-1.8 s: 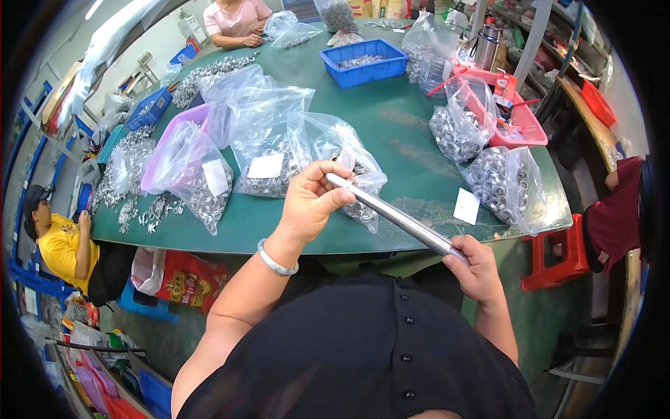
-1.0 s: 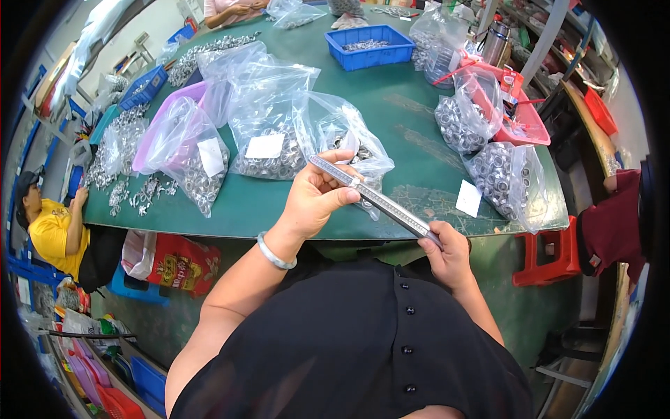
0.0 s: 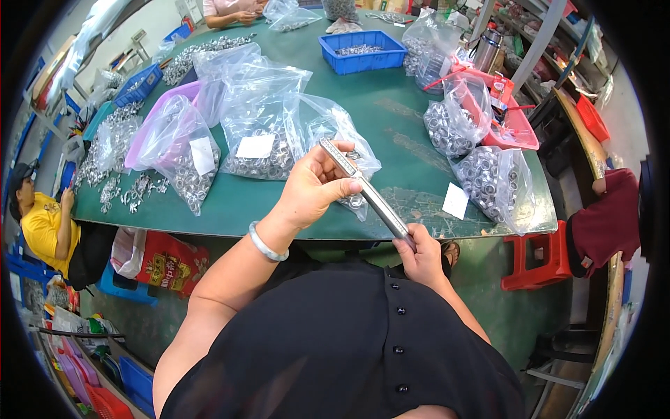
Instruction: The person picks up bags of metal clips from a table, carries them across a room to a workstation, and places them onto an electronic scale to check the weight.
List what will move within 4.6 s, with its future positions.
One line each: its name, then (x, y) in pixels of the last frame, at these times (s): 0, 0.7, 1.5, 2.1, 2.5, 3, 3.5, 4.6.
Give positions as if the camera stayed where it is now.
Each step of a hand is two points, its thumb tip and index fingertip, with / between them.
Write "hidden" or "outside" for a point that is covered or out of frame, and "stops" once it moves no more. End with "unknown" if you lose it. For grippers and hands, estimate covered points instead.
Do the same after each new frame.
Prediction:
tapered metal ring-sizing rod: (368, 192) (352, 200) (424, 164) (389, 159) (388, 170) stops
white paper label: (455, 201) (455, 201) (455, 201) (455, 201) (452, 199) (510, 189) (512, 189) hidden
clear bag of metal rings: (454, 120) (454, 120) (454, 120) (454, 120) (454, 120) (454, 120) (456, 123) (406, 112)
right hand: (396, 242)/(405, 232) (400, 242)/(405, 234) (440, 211)/(444, 209) (413, 193)/(420, 187) (448, 215)/(453, 210) (514, 203)/(519, 196) (512, 202)/(517, 193) (446, 143)/(444, 142)

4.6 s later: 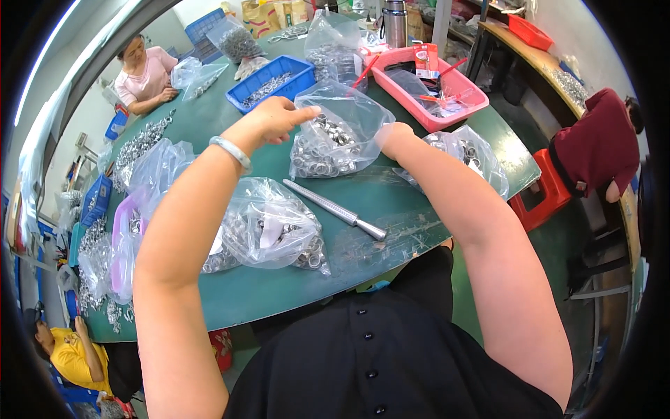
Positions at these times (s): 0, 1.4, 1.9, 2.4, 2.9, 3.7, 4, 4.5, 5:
white paper label: hidden hidden (473, 180) (473, 180) (473, 180) (480, 162) (470, 162) (454, 162) (440, 163)
clear bag of metal rings: (333, 136) (329, 143) (336, 127) (375, 155) (401, 177) (401, 177) (401, 177) (364, 163) (363, 159)
clear bag of metal rings: (467, 157) (467, 157) (467, 157) (467, 157) (461, 171) (464, 154) (454, 180) (427, 169) (428, 159)
clear bag of metal rings: (277, 227) (277, 227) (277, 227) (277, 227) (277, 227) (277, 227) (277, 227) (277, 227) (291, 209)
left hand: (320, 113)/(300, 119) (288, 109)/(287, 112) (263, 61)/(268, 61) (316, 84)/(319, 76) (458, 158)/(448, 165) (435, 71)/(438, 78) (475, 129)/(469, 132) (220, 286)/(189, 267) (266, 199)/(261, 196)
right hand: (389, 146)/(387, 144) (367, 141)/(375, 129) (381, 63)/(381, 62) (504, 142)/(504, 136) (484, 187)/(480, 188) (520, 139)/(516, 114) (461, 160)/(464, 119) (413, 136)/(413, 72) (431, 90)/(426, 95)

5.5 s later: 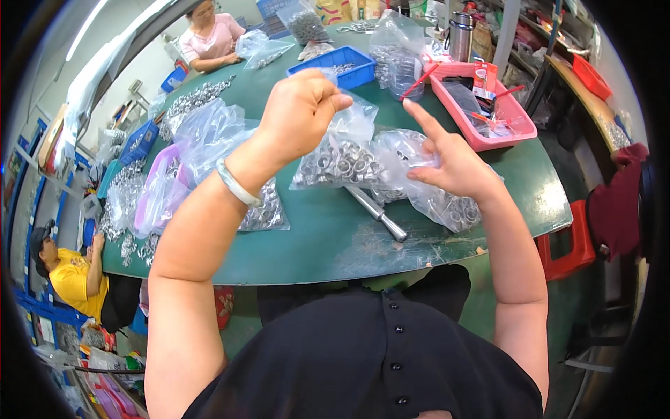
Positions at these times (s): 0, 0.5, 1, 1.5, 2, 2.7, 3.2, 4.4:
white paper label: (474, 175) (474, 172) (467, 172) (460, 172) hidden hidden hidden hidden
clear bag of metal rings: (396, 166) (416, 158) (392, 166) (400, 162) (402, 164) (406, 164) (409, 162) (390, 156)
clear bag of metal rings: (448, 197) (460, 178) (445, 196) (449, 179) (450, 176) (451, 176) (456, 177) (439, 164)
clear bag of metal rings: (337, 152) (348, 130) (343, 133) (363, 136) (375, 135) (250, 212) (263, 219) (229, 270)
labeled clear bag of metal rings: (262, 204) (262, 204) (262, 204) (262, 204) (262, 204) (262, 204) (222, 193) (160, 274)
left hand: (345, 101)/(337, 102) (327, 53)/(324, 48) (340, 57)/(338, 56) (368, 58)/(373, 52) (376, 83)/(378, 80) (215, 180)/(194, 161) (233, 184)/(214, 152) (163, 261)/(159, 252)
right hand: (416, 176)/(409, 107) (449, 109)/(449, 106) (406, 159)/(385, 120) (435, 107)/(435, 103) (443, 109)/(440, 95) (447, 112)/(447, 114) (449, 114)/(449, 114) (186, 190)/(154, 200)

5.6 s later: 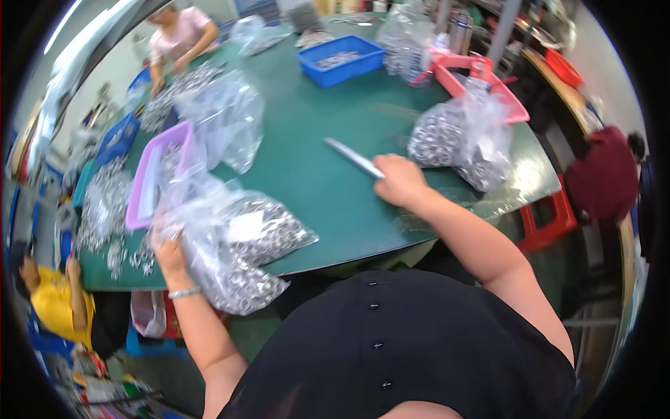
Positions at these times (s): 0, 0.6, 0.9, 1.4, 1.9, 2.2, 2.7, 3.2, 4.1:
tapered metal ring-sizing rod: (361, 161) (324, 161) (317, 165) stops
clear bag of metal rings: (438, 136) (438, 136) (438, 136) (442, 141) (442, 132) (409, 129) (181, 246) (137, 324) (91, 290)
clear bag of metal rings: (485, 149) (485, 149) (485, 149) (479, 158) (477, 151) (458, 132) (203, 266) (125, 303) (93, 286)
clear bag of metal rings: (230, 274) (228, 265) (226, 270) (222, 275) (203, 385) (217, 413) (221, 415) outside (118, 397)
labeled clear bag of metal rings: (260, 227) (262, 226) (260, 229) (249, 219) (212, 338) (210, 373) (207, 389) outside (107, 375)
labeled clear bag of metal parts: (194, 204) (207, 189) (202, 193) (178, 206) hidden hidden hidden hidden hidden
left hand: (182, 225)/(171, 207) (157, 219)/(163, 205) (145, 221)/(152, 208) (112, 240)/(117, 224) (117, 379)/(113, 365) outside/(150, 412) outside outside (101, 404)/(100, 397)
right hand: (391, 178)/(388, 170) (355, 179)/(353, 152) (474, 172)/(526, 131) (474, 141)/(472, 130) (485, 117)/(479, 114) (463, 90)/(455, 89) (207, 172)/(206, 162) (113, 285)/(112, 287) (68, 257)/(70, 255)

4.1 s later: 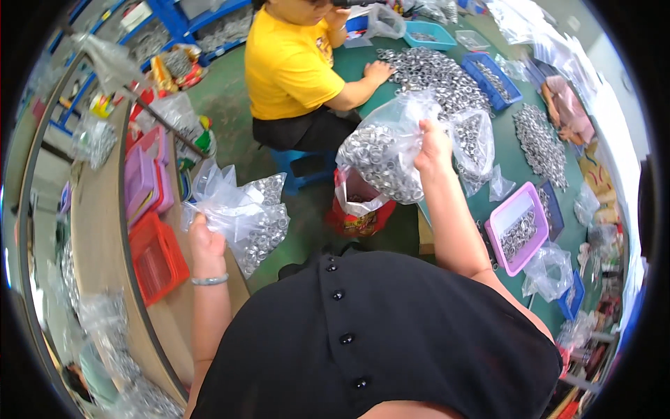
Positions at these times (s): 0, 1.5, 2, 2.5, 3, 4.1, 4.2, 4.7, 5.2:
tapered metal ring-sizing rod: (532, 301) (532, 301) (532, 301) (532, 301) (532, 301) (508, 393) (518, 397) (531, 339) (499, 241)
clear bag of metal rings: (375, 147) (370, 174) (421, 332) (471, 401) (532, 387) (535, 380) stops
clear bag of metal rings: (403, 173) (401, 182) (422, 361) (449, 416) (516, 401) stops
clear bag of metal rings: (249, 233) (241, 227) (262, 217) (385, 263) (528, 353) (508, 348) (504, 349) (506, 342) (506, 342)
labeled clear bag of metal rings: (260, 196) (255, 204) (287, 205) (423, 262) (535, 344) (525, 341) (524, 338) (530, 335) (530, 335)
left hand: (202, 205)/(211, 196) (215, 211)/(219, 205) (243, 196)/(250, 189) (398, 206)/(406, 207) (560, 312)/(561, 308) (515, 334)/(527, 320) (511, 335)/(529, 315) (503, 339)/(516, 310) (495, 270)/(493, 274)
right hand: (421, 120)/(418, 116) (404, 157)/(401, 159) (453, 348)/(451, 340) (486, 418)/(487, 416) (532, 399)/(533, 399) (478, 399)/(473, 402) (481, 406)/(475, 409) (499, 374)/(493, 374) (483, 298)/(479, 297)

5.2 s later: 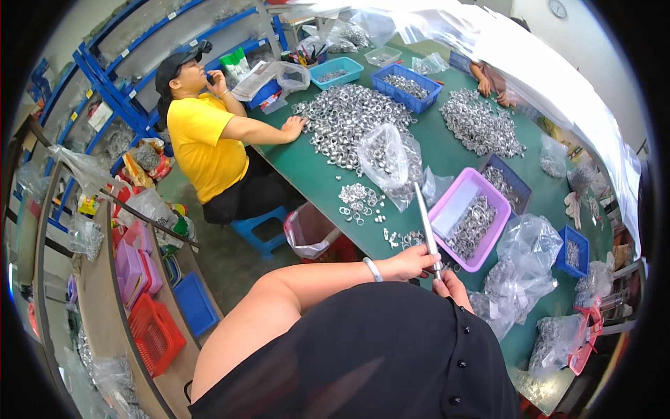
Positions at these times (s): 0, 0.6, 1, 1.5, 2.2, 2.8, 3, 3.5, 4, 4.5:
tapered metal ring-sizing rod: (428, 230) (312, 161) (321, 139) (331, 116) hidden hidden hidden hidden hidden hidden
clear bag of metal rings: (492, 309) (492, 309) (492, 309) (492, 309) (492, 309) (493, 315) (496, 317) (504, 321) (510, 316) (501, 326)
labeled clear bag of metal rings: (524, 286) (524, 286) (524, 286) (524, 286) (524, 286) (524, 286) (521, 302) (526, 310) (527, 309) (522, 318)
left hand: (437, 256)/(439, 259) (319, 161)/(319, 168) (331, 118)/(331, 120) (341, 129)/(337, 121) (394, 239)/(403, 218) (481, 313)/(498, 284) (489, 309)/(505, 270) (504, 304)/(505, 299) (509, 291)/(513, 284) (486, 302)/(491, 296)
right hand: (435, 282)/(434, 283) (426, 267)/(426, 271) (423, 279)/(424, 283) (415, 307)/(416, 311) (478, 333)/(504, 345) (479, 349)/(503, 335) (485, 352)/(514, 335) (503, 325)/(507, 314) (546, 333)/(569, 340) (560, 338)/(556, 338)

